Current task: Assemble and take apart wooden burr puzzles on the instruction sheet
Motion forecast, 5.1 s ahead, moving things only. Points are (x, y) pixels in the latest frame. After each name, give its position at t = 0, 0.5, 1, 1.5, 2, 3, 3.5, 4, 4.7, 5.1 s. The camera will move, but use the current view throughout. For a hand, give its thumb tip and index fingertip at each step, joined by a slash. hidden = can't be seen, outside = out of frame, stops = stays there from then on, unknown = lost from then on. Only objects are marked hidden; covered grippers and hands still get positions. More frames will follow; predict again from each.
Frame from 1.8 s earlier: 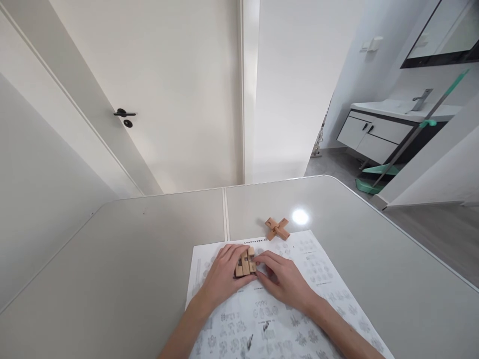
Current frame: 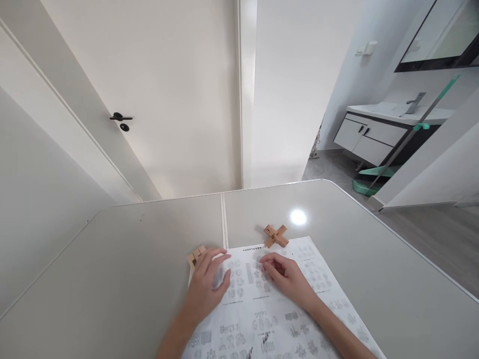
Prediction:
brown wooden plank with side notch: (275, 235) (276, 235) (258, 256) (250, 293) (247, 285) (246, 283) (245, 277) (248, 285) (249, 280) (252, 285)
brown wooden plank with oval slot: (275, 235) (276, 236) (258, 256) (250, 295) (249, 287) (248, 283) (245, 278) (249, 286) (251, 280) (251, 279)
brown wooden plank with side notch: (275, 235) (276, 236) (258, 258) (251, 296) (249, 287) (248, 283) (245, 278) (249, 290) (250, 285) (253, 289)
left hand: (225, 270)/(231, 259) (246, 286)/(254, 286) (247, 286)/(245, 268) (247, 340)/(257, 275) (259, 326)/(249, 266) (261, 318)/(247, 262) (258, 303)/(243, 258) (264, 315)/(249, 263) (258, 305)/(244, 259) (261, 313)/(248, 264)
right hand: (265, 262)/(262, 267) (285, 240)/(273, 250) (266, 266)/(272, 283) (264, 305)/(273, 316) (259, 295)/(256, 305) (258, 289)/(252, 283) (258, 285)/(252, 275) (257, 293)/(248, 272) (261, 279)/(258, 282) (261, 277)/(260, 279)

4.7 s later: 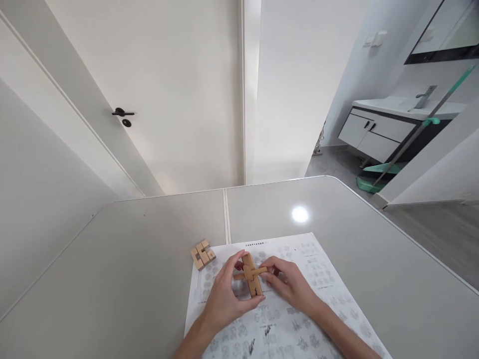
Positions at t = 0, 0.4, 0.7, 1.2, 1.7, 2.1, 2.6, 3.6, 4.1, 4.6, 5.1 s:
brown wooden plank with side notch: (251, 273) (254, 277) (251, 273) (254, 273) (267, 253) (261, 262) (262, 257) stops
brown wooden plank with oval slot: (253, 273) (253, 273) (250, 270) (257, 272) (245, 265) (242, 263) (252, 273) (264, 264) (271, 265) stops
brown wooden plank with side notch: (252, 278) (255, 282) (252, 279) (252, 279) (248, 274) (246, 271) (255, 283) (253, 293) (240, 276) (243, 263) (241, 266)
left hand: (260, 297)/(246, 253) (263, 305)/(251, 257) (261, 301)/(246, 257) (259, 291)/(251, 259) (253, 286)/(239, 252) (252, 281)/(235, 248) (262, 302)/(247, 256) (250, 285)/(269, 268) (243, 273)/(246, 265) (239, 269)/(242, 252) (241, 269)/(241, 258)
right hand: (264, 273)/(260, 276) (264, 271)/(262, 273) (265, 265)/(264, 261) (258, 301)/(257, 253) (267, 266)/(271, 244) (264, 275)/(261, 249) (265, 270)/(262, 271) (266, 265)/(268, 273) (279, 247)/(279, 262) (276, 249)/(275, 250) (274, 251)/(273, 247)

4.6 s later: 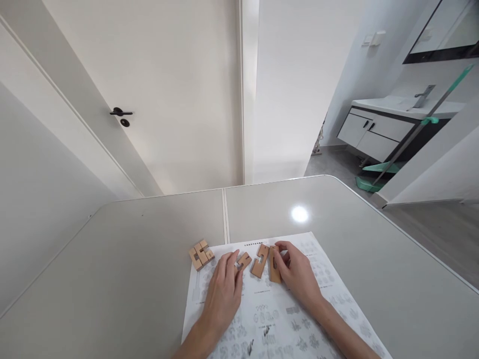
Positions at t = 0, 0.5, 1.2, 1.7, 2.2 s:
brown wooden plank with side notch: (260, 261) (260, 261) (258, 265) (247, 293) hidden
brown wooden plank with oval slot: (274, 265) (273, 265) (269, 271) (258, 283) (251, 270)
brown wooden plank with side notch: (242, 264) (240, 267) (243, 274) hidden hidden
left hand: (238, 270)/(241, 252) (239, 270)/(240, 259) (250, 281)/(246, 258) (259, 303)/(261, 266) (250, 292)/(265, 271)
right hand: (275, 250)/(274, 251) (273, 252)/(272, 248) (270, 257)/(262, 249) (263, 262)/(257, 257) (265, 260)/(260, 255)

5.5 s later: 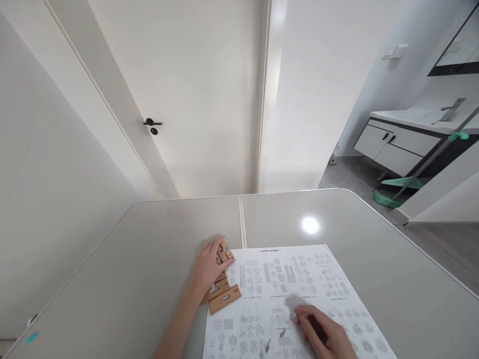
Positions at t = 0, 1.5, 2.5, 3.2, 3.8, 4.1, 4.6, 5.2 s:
light wooden notched puzzle bar: (219, 258) (260, 266) (258, 267) (268, 260) (271, 259) (271, 259) (274, 268) (272, 269)
light wooden notched puzzle bar: (223, 254) (276, 270) (275, 261) stops
light wooden notched puzzle bar: (228, 251) (284, 261) (295, 260) (278, 256) (271, 263) stops
left hand: (230, 257)/(225, 238) (267, 270)/(265, 257) (256, 259)/(266, 268) (269, 267)/(274, 272) (274, 274)/(279, 270) (272, 272)/(277, 269) (278, 274)/(275, 285) (275, 273)/(274, 288)

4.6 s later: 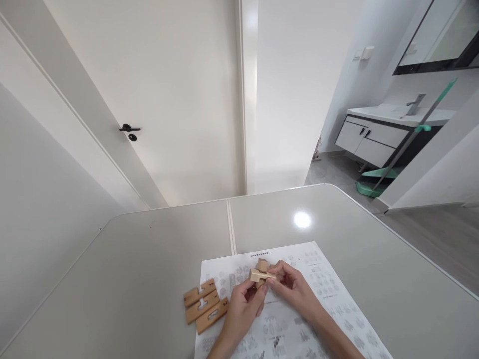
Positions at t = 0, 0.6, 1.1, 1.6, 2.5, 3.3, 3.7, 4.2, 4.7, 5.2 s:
light wooden notched puzzle bar: (261, 280) (260, 282) (260, 279) (273, 285) (284, 287) stops
light wooden notched puzzle bar: (266, 269) (266, 269) (266, 269) (266, 269) (257, 258) (267, 273) (270, 270) (270, 271) (271, 272) (258, 263)
light wooden notched puzzle bar: (263, 275) (263, 275) (261, 273) (282, 256) (284, 251) (266, 266) (270, 260) (270, 260) (270, 261) (257, 256)
left hand: (268, 284)/(267, 296) (265, 284)/(266, 298) (263, 280)/(265, 295) (271, 291)/(272, 289) (254, 258)/(265, 268) (265, 269)/(273, 274) (268, 273)/(276, 270) (268, 273)/(277, 271) (269, 274)/(277, 269) (255, 266)/(259, 253)
right hand: (269, 278)/(274, 282) (270, 280)/(273, 283) (272, 274)/(273, 285) (292, 252)/(294, 273) (288, 256)/(277, 254) (278, 268)/(271, 263) (279, 267)/(273, 259) (280, 269)/(276, 264) (280, 266)/(274, 261) (271, 275)/(272, 272)

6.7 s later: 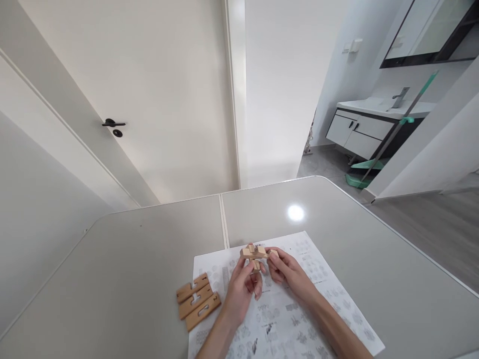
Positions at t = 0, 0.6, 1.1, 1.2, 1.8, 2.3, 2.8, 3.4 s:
light wooden notched puzzle bar: (272, 254) (260, 258) (264, 258) (265, 256) (262, 258) (264, 259) (265, 263) (266, 265)
light wooden notched puzzle bar: (254, 260) (253, 259) (256, 258) (258, 260) (258, 262) (260, 260) (265, 266) (263, 262)
light wooden notched puzzle bar: (254, 252) (250, 254) (253, 254) (253, 255) (253, 256) (256, 258) (261, 263) (259, 262)
left hand: (254, 261)/(257, 250) (258, 262)/(261, 267) (261, 263)/(268, 269) (262, 263)/(268, 271) (260, 264)/(251, 248) (267, 270)/(256, 251) (270, 276)/(261, 253) (269, 273)/(260, 252)
right hand: (272, 253)/(265, 255) (269, 255)/(267, 266) (272, 251)/(274, 265) (274, 251)/(275, 266) (269, 255)/(263, 260) (267, 258)/(263, 273) (265, 264)/(269, 282) (270, 258)/(263, 281)

